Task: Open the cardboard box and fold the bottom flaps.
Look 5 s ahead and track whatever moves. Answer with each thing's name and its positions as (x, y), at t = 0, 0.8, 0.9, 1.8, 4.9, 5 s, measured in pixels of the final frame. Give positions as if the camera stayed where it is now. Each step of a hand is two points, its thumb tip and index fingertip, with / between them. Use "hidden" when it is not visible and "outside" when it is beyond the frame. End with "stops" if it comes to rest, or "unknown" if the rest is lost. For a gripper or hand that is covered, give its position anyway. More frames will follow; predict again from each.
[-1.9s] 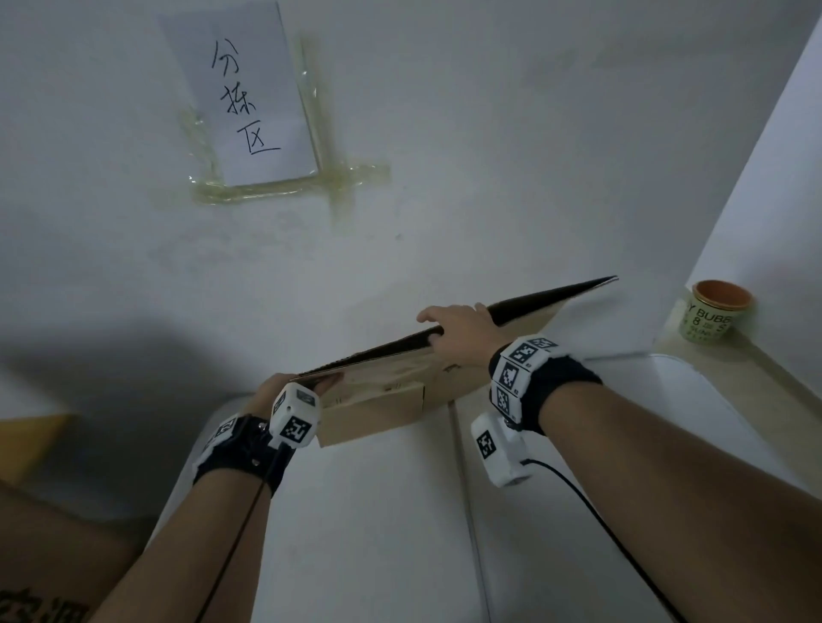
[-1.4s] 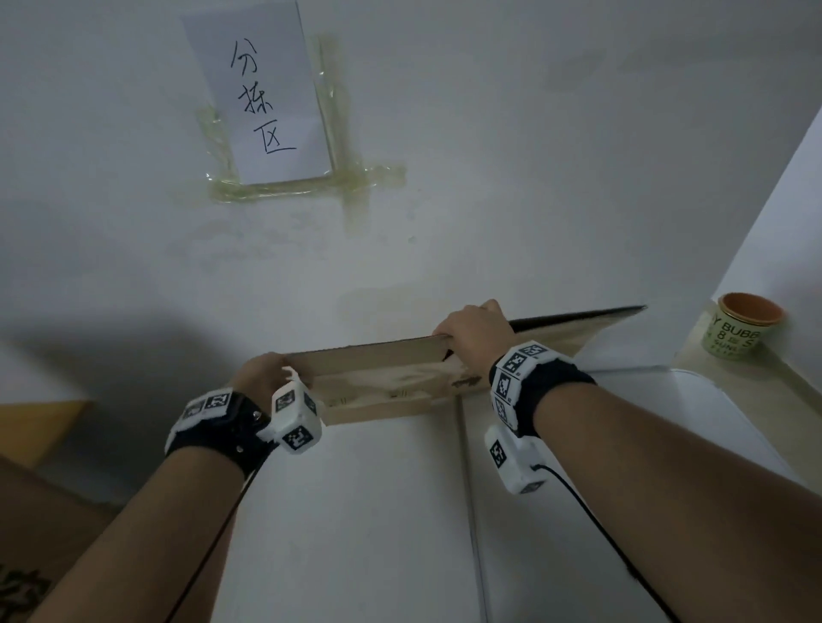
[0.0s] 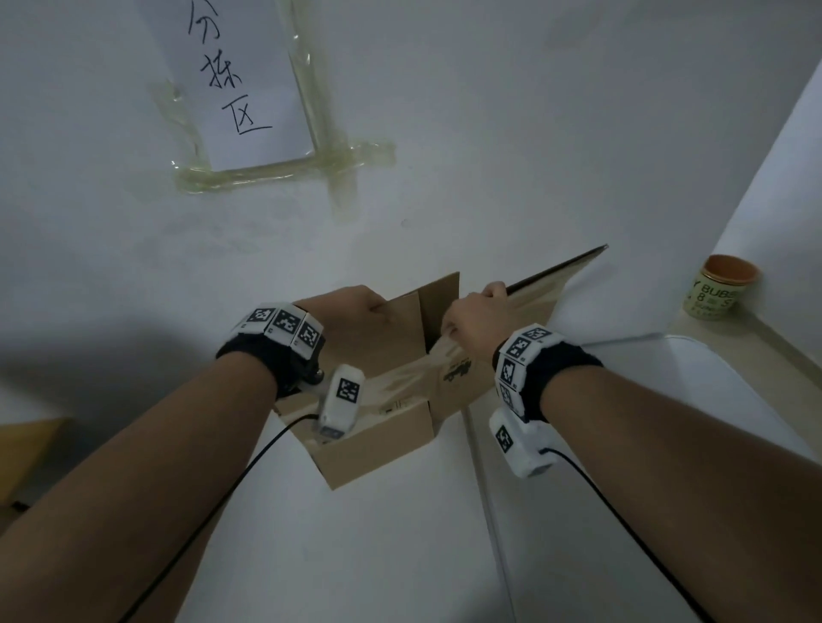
brown cardboard box: (411, 372) (396, 372) (396, 388) (430, 388) (412, 433) (411, 433)
left hand: (388, 314)/(384, 324) (342, 317)/(328, 332) (333, 334)/(319, 352) (313, 396)/(307, 419) (297, 419)/(297, 434) (297, 421)/(295, 433)
right hand: (466, 323)/(448, 334) (475, 321)/(476, 322) (478, 328)/(474, 312) (517, 332)/(502, 326) unknown

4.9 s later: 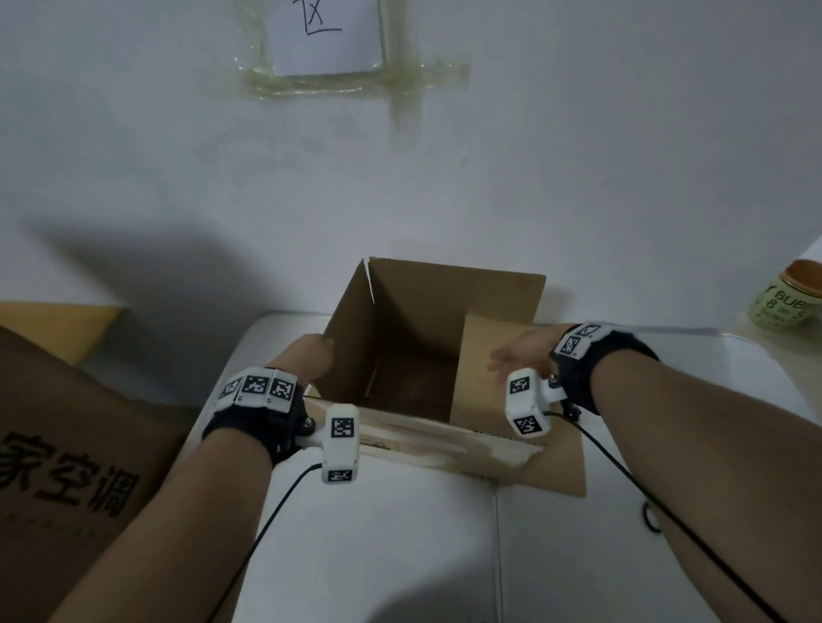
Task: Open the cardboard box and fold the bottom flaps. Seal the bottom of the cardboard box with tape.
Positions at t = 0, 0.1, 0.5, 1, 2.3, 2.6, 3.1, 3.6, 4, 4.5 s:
brown cardboard box: (434, 375) (433, 375) (443, 372) (449, 370) (463, 377) (462, 369) (445, 379) (449, 382) stops
left hand: (327, 339)/(325, 354) (327, 341)/(323, 353) (354, 343)/(344, 337) (343, 352)/(349, 325) (442, 395)/(420, 380) (428, 377)/(407, 328) (407, 374)/(365, 338) (402, 373)/(377, 336) (400, 380)/(384, 348) (507, 383)/(523, 364)

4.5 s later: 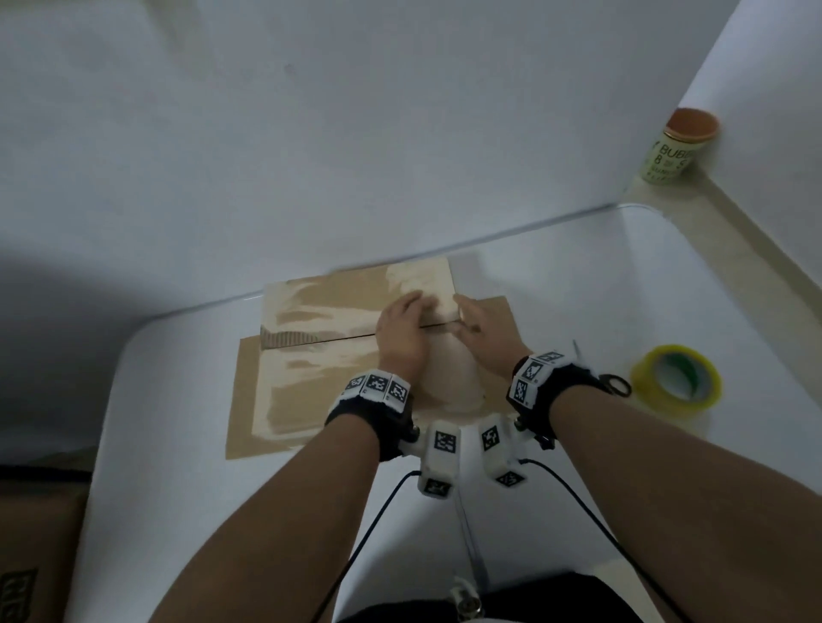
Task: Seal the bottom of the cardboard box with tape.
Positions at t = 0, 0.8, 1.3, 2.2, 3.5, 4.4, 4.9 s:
brown cardboard box: (362, 353) (420, 342) (390, 346) (327, 367) (305, 364) stops
yellow tape roll: (677, 380) (696, 370) (558, 270) (351, 312) (261, 308) (292, 313) (271, 305)
left hand: (420, 328)/(432, 302) (438, 325)/(444, 297) (425, 318)/(445, 300) (311, 357)/(316, 332) (290, 319)/(310, 322) (293, 298)/(295, 271) (286, 301)/(301, 317)
right hand: (453, 326)/(459, 302) (646, 384)/(648, 342) (556, 229)/(545, 231) (344, 251)/(364, 253) (298, 304)/(298, 305) (297, 277)/(300, 288) (303, 285)/(302, 295)

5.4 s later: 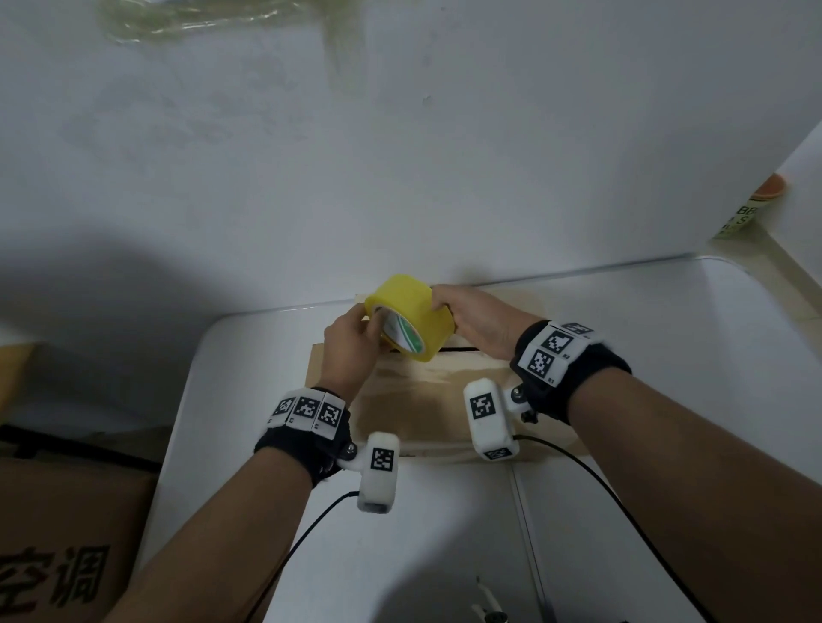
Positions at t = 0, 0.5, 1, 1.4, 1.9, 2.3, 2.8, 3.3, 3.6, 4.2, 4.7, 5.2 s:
yellow tape roll: (410, 317) (409, 324) (432, 323) (416, 317) (439, 309) (431, 312) (431, 313) (446, 288) (438, 310) (445, 294) (418, 321) (423, 322)
left hand: (383, 309)/(386, 319) (401, 328)/(412, 344) (401, 289)/(428, 305) (411, 287)/(416, 304) (413, 305)/(438, 306) (425, 307)/(430, 317) (425, 301)/(428, 315) (416, 299)/(433, 301) (431, 308)/(438, 317) (422, 298)/(445, 297) (429, 312)/(426, 323) (419, 346)/(411, 278)
right hand: (421, 302)/(419, 305) (418, 313)/(409, 309) (424, 262)/(424, 290) (423, 316)/(426, 279) (445, 305)/(434, 297) (455, 309)/(441, 286) (444, 310)/(436, 287) (445, 288)/(444, 303) (451, 311)/(443, 303) (444, 292)/(436, 304) (455, 329)/(432, 301) (420, 283)/(414, 303)

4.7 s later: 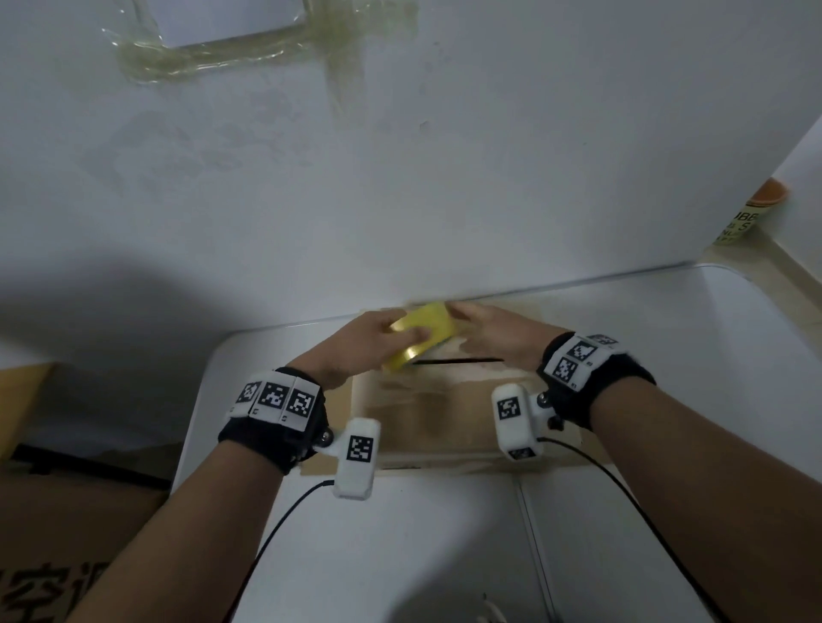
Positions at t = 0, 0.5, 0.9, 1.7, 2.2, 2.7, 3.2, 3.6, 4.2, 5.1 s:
yellow tape roll: (420, 334) (424, 335) (412, 336) (410, 329) (405, 320) (404, 321) (400, 328) (418, 347) stops
left hand: (430, 325)/(427, 336) (421, 358)/(413, 293) (378, 319)/(388, 302) (369, 317)/(374, 304) (362, 310)/(369, 296) (361, 312)/(367, 292) (374, 329)/(381, 310) (387, 327)/(398, 308) (391, 319)/(393, 322) (393, 324)/(390, 328)
right hand: (456, 341)/(433, 315) (420, 298)/(416, 317) (417, 310)/(404, 321) (418, 310)/(409, 311) (410, 314)/(400, 320) (415, 303)/(411, 304) (404, 333)/(398, 327) (402, 342)/(395, 338) (404, 347)/(397, 341) (406, 340)/(411, 341)

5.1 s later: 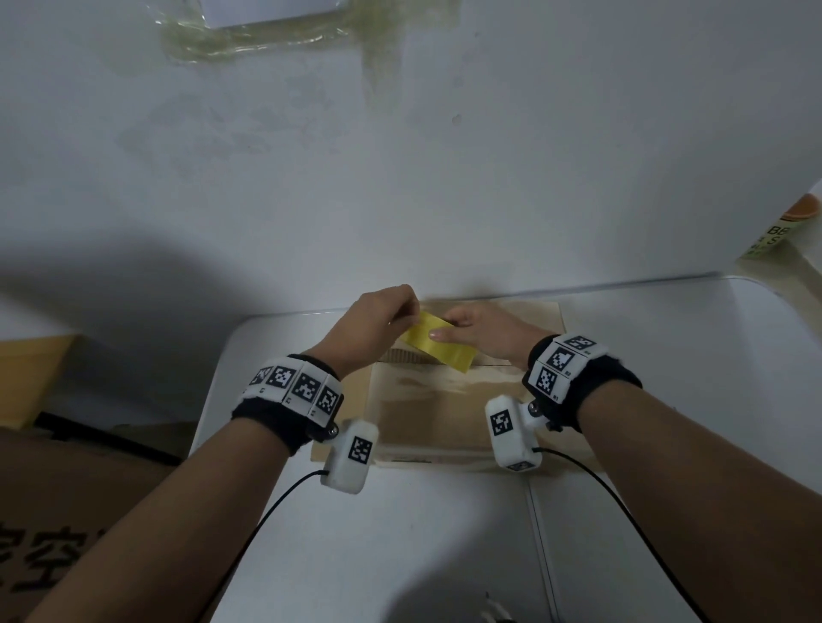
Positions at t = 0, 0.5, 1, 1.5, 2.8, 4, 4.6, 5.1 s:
yellow tape roll: (439, 342) (427, 334) (433, 339) (434, 352) (408, 349) (417, 356) stops
left hand: (415, 316)/(411, 320) (401, 305)/(395, 306) (396, 364)/(397, 344) (388, 363)/(388, 351) (380, 348)/(393, 356) (346, 355)/(347, 365) (371, 367)/(372, 379) (355, 371)/(371, 359)
right hand: (427, 334)/(431, 335) (410, 324)/(406, 303) (423, 309)/(419, 310) (394, 324)/(395, 326) (389, 316)/(404, 327) (373, 329)/(398, 334) (373, 329)/(397, 332) (371, 329)/(405, 334)

